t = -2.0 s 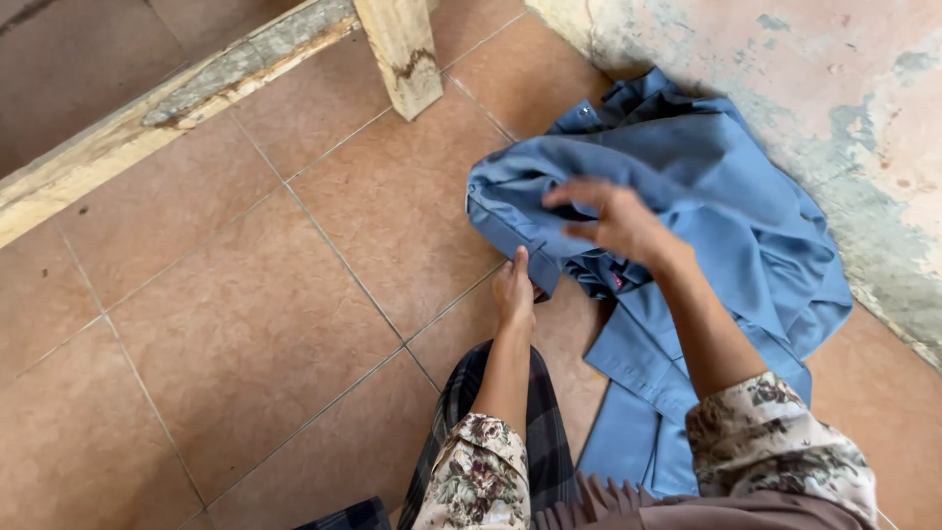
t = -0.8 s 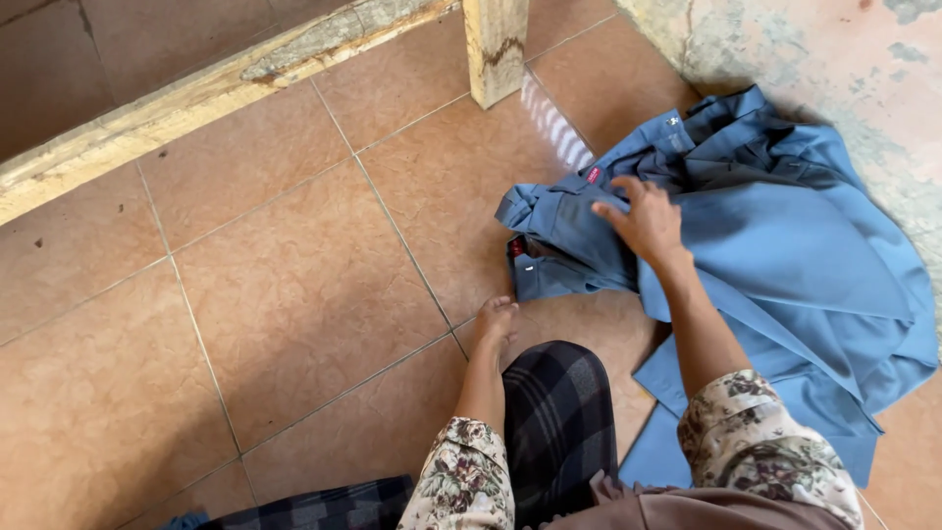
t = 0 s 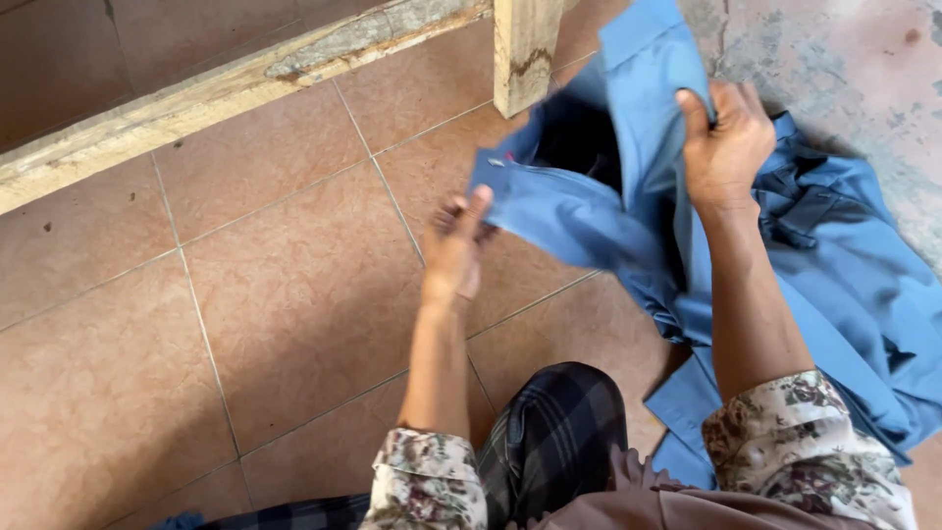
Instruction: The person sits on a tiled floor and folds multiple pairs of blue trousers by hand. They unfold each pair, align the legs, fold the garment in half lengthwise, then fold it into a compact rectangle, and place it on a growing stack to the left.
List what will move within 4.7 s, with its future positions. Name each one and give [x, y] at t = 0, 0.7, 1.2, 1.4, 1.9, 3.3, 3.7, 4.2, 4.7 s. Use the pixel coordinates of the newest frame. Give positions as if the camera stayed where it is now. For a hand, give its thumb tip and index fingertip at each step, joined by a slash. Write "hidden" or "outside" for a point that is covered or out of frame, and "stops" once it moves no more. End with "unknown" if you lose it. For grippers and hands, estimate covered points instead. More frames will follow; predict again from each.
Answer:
blue trousers: [662, 228] [551, 310] [544, 315] [480, 320] [402, 347] [264, 386] [262, 386] [247, 383] [198, 400]
left hand: [482, 193]/[464, 213] [351, 265]/[343, 262] [370, 318]/[377, 327] [286, 334]/[295, 340] [306, 385]/[339, 404] [137, 407]/[170, 395] [81, 443]/[136, 433] [208, 416]/[227, 424] [90, 439]/[117, 437]
right hand: [686, 90]/[702, 97] [383, 318]/[400, 298] [416, 352]/[418, 356] [438, 358]/[442, 360] [387, 394]/[396, 386] [425, 381]/[392, 341] [441, 374]/[406, 335] [446, 367]/[480, 326] [377, 270]/[393, 258]

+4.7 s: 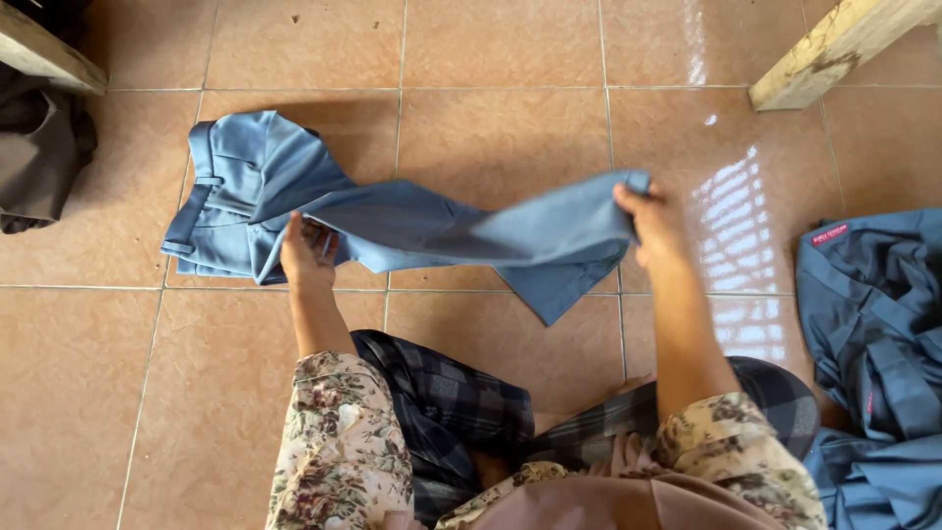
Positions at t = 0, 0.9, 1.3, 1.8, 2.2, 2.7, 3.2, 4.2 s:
blue trousers: [397, 224] [382, 228] [395, 236] [423, 237] [427, 239] [425, 249] [419, 248] [383, 266]
left hand: [295, 212]/[309, 222] [339, 240]/[336, 245] [323, 228]/[326, 237] [380, 222]/[373, 233] [324, 227]/[328, 230] [360, 280]/[354, 288] [327, 270]/[321, 285] [473, 263]/[476, 248]
right hand: [608, 187]/[621, 184] [547, 283]/[565, 281] [643, 205]/[651, 180] [651, 232]/[666, 233] [695, 248]/[712, 248] [660, 308]/[683, 305] [639, 296]/[677, 291] [622, 253]/[631, 248]

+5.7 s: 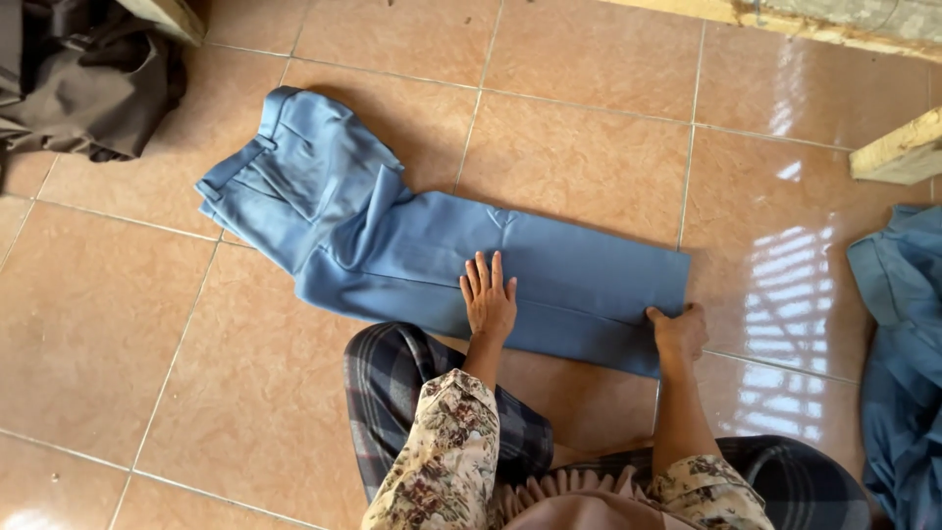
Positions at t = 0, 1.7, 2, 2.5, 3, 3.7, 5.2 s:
blue trousers: [434, 258] [491, 259] [487, 262] [490, 254] [489, 254] [495, 257] [570, 295]
left hand: [513, 278]/[496, 253] [504, 278]/[494, 277] [498, 288]/[490, 269] [523, 278]/[512, 251] [531, 277]/[525, 251] [507, 308]/[500, 280] [488, 285]/[480, 273]
right hand: [651, 308]/[688, 306] [596, 305]/[611, 283] [638, 300]/[648, 284] [644, 313]/[667, 296] [625, 298]/[642, 276] [635, 347]/[665, 338] [631, 331]/[645, 315]

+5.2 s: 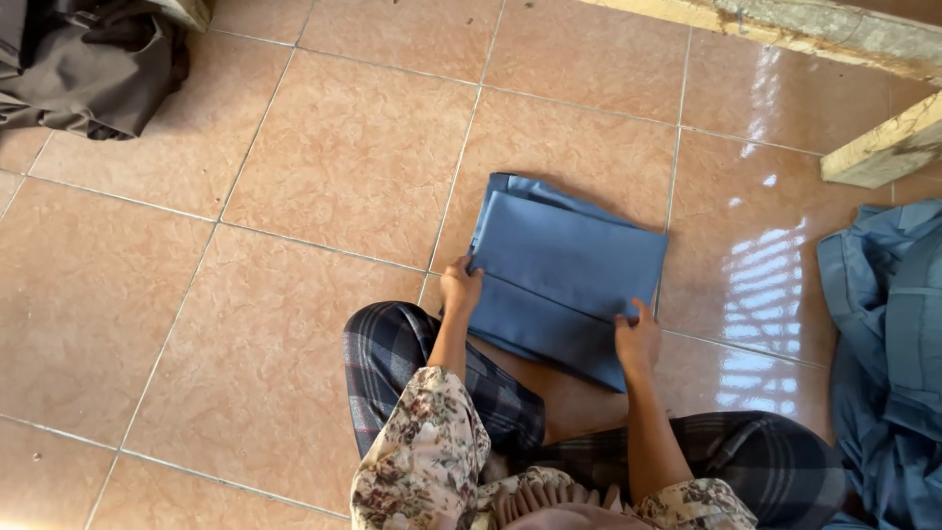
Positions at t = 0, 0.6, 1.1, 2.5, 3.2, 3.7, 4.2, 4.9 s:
blue trousers: [562, 283] [566, 278] [560, 282] [560, 283] [566, 290] [483, 287] [542, 257] [555, 268]
left hand: [483, 272]/[475, 261] [522, 292]/[518, 257] [500, 275]/[488, 252] [497, 279]/[486, 255] [508, 292]/[487, 290] [472, 252]/[455, 249] [530, 315]/[522, 301] [522, 275]/[510, 251]
right hand: [620, 317]/[633, 302] [609, 303]/[624, 285] [630, 288]/[651, 275] [600, 300]/[626, 281] [579, 381]/[603, 319] [536, 341]/[552, 325] [585, 327]/[601, 322] [595, 299]/[619, 280]

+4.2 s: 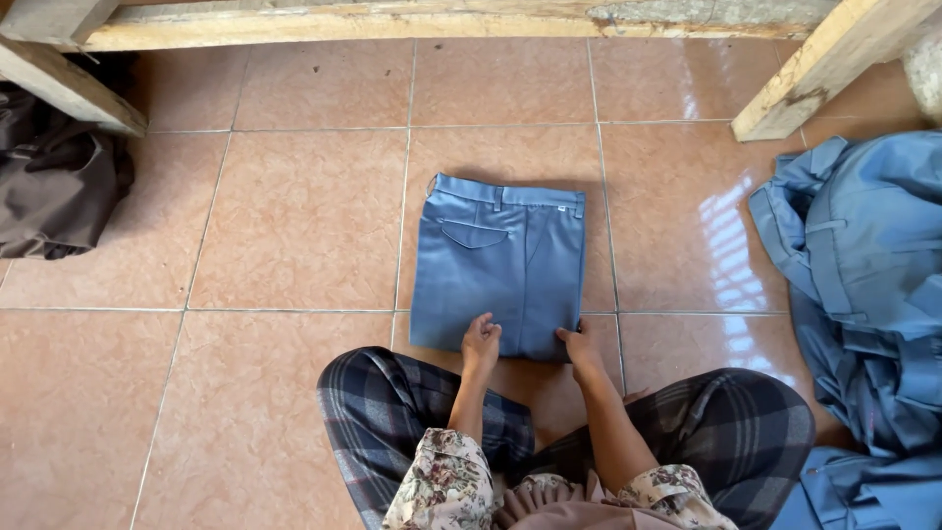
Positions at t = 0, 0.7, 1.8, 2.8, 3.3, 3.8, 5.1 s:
blue trousers: [500, 269] [510, 275] [508, 281] [352, 312] [227, 440] [240, 439] [235, 445]
left hand: [501, 327]/[492, 315] [482, 291]/[465, 271] [537, 356]/[539, 381] [281, 344]/[273, 337] [214, 524]/outside [287, 489]/[245, 503] [344, 333]/[301, 323]
right hand: [555, 326]/[571, 318] [555, 297]/[574, 274] [561, 291]/[604, 268] [448, 216]/[452, 202] [312, 346]/[319, 302] [330, 388]/[337, 365] [401, 309]/[404, 277]

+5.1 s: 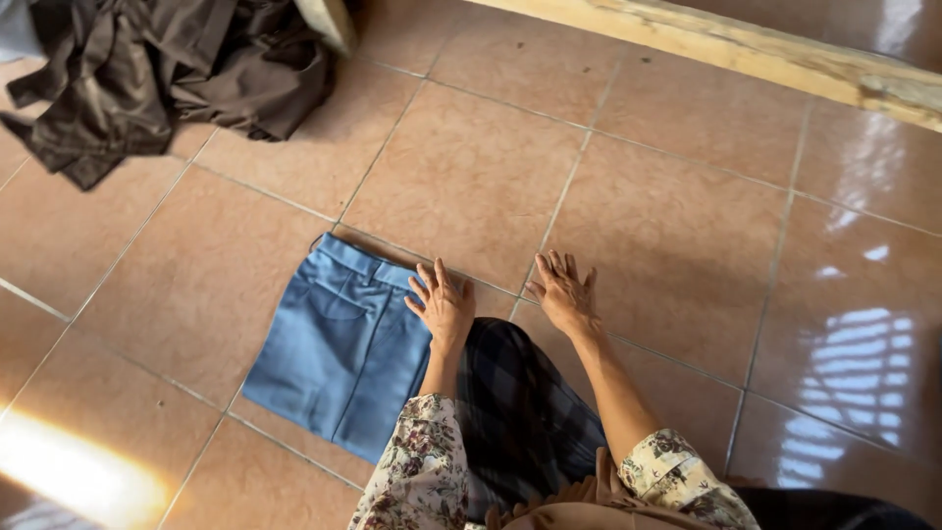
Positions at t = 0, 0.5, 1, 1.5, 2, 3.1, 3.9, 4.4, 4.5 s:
blue trousers: hidden hidden outside outside [932, 483] [873, 385] [744, 364] [752, 349] [741, 345]
left hand: [470, 285]/[436, 261] [634, 314]/[609, 277] [935, 506]/outside outside [746, 338]/[741, 330] [808, 270]/[804, 270] [665, 304]/[645, 305] [663, 305]/[651, 320] [676, 307]/[633, 317]
right hand: [529, 284]/[539, 256] [687, 325]/[707, 308] outside outside outside/[935, 520] outside [784, 317]/[784, 316] [662, 346]/[659, 328] [663, 367]/[665, 355]

